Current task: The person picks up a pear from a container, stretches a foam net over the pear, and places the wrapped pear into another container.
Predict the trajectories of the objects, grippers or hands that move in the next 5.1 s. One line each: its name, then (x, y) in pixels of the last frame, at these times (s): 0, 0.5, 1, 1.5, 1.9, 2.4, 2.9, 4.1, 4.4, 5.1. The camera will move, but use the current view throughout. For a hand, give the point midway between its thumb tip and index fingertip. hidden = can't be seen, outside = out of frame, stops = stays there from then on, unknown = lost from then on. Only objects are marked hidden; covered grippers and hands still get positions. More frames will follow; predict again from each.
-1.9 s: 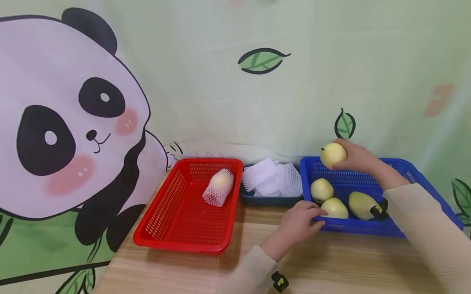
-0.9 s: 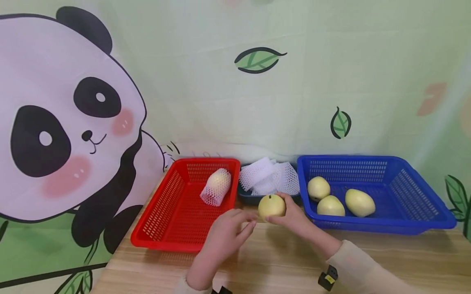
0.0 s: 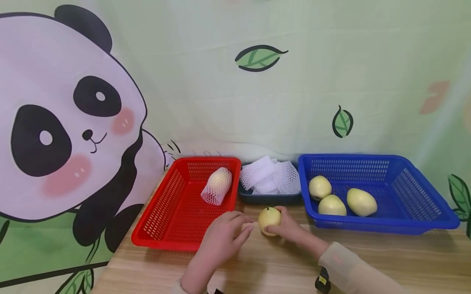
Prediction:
white foam net: (257, 171) (257, 171) (257, 171) (257, 171) (257, 171) (270, 166) (269, 168) (274, 152) (285, 171) (295, 172)
left hand: (249, 219) (242, 206) (257, 168) (266, 159) (263, 165) (260, 169) (254, 171) (259, 144) (267, 158) (274, 172)
right hand: (266, 213) (265, 213) (272, 218) (280, 234) (281, 244) (280, 248) (281, 248) (287, 203) (280, 189) (281, 180)

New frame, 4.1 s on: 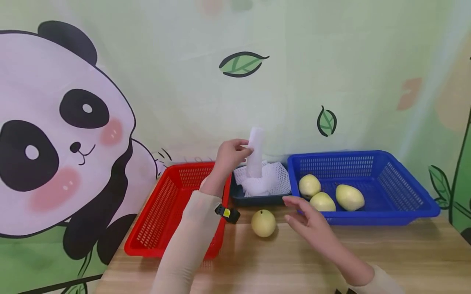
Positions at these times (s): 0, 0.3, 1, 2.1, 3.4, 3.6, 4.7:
white foam net: (255, 152) (263, 169) (270, 169) (269, 183) (261, 208) (261, 208) (262, 217)
left hand: (248, 147) (255, 159) (263, 173) (249, 183) (246, 218) (248, 218) (248, 227)
right hand: (277, 203) (269, 189) (269, 180) (283, 182) (273, 215) (271, 216) (271, 222)

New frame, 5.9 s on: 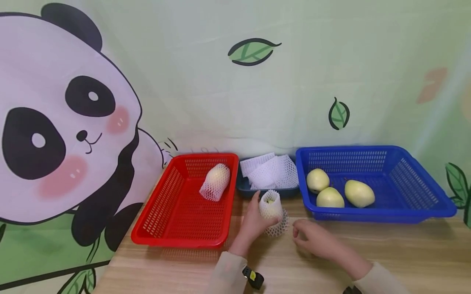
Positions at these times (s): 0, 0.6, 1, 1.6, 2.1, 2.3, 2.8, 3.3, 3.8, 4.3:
yellow pear: (271, 211) (273, 212) (273, 202) (270, 176) (255, 162) (246, 157) (219, 146) (201, 149) (194, 157) (194, 166)
white foam net: (272, 212) (274, 214) (273, 204) (270, 178) (255, 164) (247, 158) (220, 147) (201, 151) (194, 158) (194, 166)
left hand: (264, 200) (267, 203) (266, 195) (262, 173) (249, 160) (242, 156) (218, 146) (200, 146) (194, 153) (196, 161)
right hand: (287, 232) (299, 245) (298, 240) (285, 226) (267, 218) (256, 217) (226, 224) (214, 237) stops

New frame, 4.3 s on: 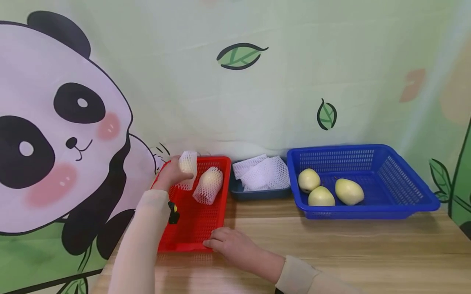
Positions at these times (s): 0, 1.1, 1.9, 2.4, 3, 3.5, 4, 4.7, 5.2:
yellow pear: (187, 170) (187, 187) (185, 186) (181, 186) stops
white foam net: (187, 170) (187, 187) (185, 187) (180, 186) stops
left hand: (189, 165) (192, 182) (186, 173) (190, 161) (209, 195) (243, 212) (259, 214) (286, 209) (304, 206)
right hand: (210, 239) (210, 240) (210, 239) (209, 239) (221, 235) (274, 204) (298, 178) (315, 159) unknown

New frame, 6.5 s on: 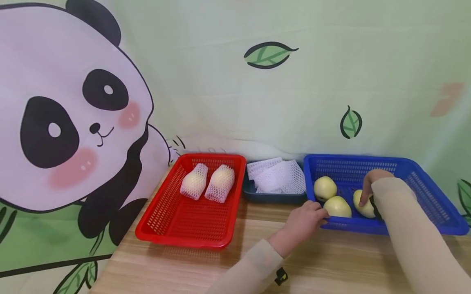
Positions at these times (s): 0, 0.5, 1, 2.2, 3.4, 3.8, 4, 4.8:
yellow pear: (366, 203) (367, 202) (365, 181) (302, 187) (277, 214) stops
left hand: (317, 213) (317, 213) (318, 214) (273, 216) (248, 221) (246, 220) (244, 219) (249, 178)
right hand: (352, 196) (355, 193) (349, 175) (294, 178) (271, 206) (270, 210) (270, 209) (279, 218)

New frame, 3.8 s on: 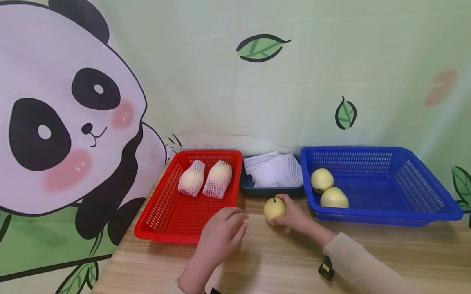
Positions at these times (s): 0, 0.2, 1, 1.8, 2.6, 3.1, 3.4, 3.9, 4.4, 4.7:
white foam net: (287, 170) (287, 170) (287, 170) (287, 170) (287, 170) (287, 170) (284, 167) (280, 161) (277, 154) (277, 164)
left hand: (244, 215) (242, 214) (246, 174) (272, 150) (273, 169) (272, 169) (272, 165) (267, 151) (265, 143) (265, 151)
right hand: (268, 204) (268, 204) (277, 211) (288, 225) (290, 227) (291, 226) (291, 225) (292, 218) (288, 191) (278, 177)

